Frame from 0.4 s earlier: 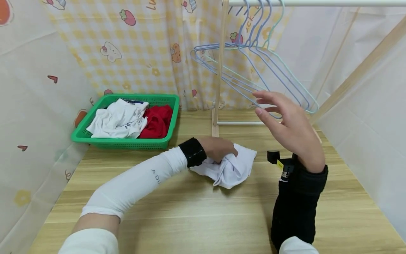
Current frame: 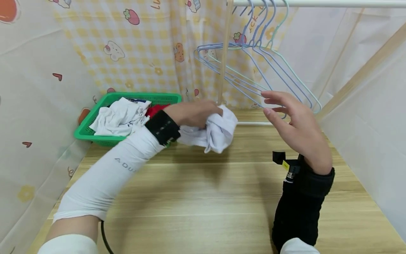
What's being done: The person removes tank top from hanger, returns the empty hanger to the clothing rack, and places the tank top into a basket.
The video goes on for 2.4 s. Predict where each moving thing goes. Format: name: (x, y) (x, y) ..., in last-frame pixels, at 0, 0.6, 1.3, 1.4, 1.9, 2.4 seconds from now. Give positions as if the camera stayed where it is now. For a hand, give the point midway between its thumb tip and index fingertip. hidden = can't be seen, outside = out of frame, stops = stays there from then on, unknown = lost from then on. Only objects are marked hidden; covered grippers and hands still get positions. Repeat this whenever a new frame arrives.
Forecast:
white tank top: (214, 131) (158, 97) (149, 117) (150, 117) (155, 118) (155, 118)
left hand: (209, 125) (156, 84) (142, 110) (144, 111) (151, 114) (164, 62)
right hand: (261, 102) (262, 101) (261, 101) (261, 102) (261, 102) (248, 97)

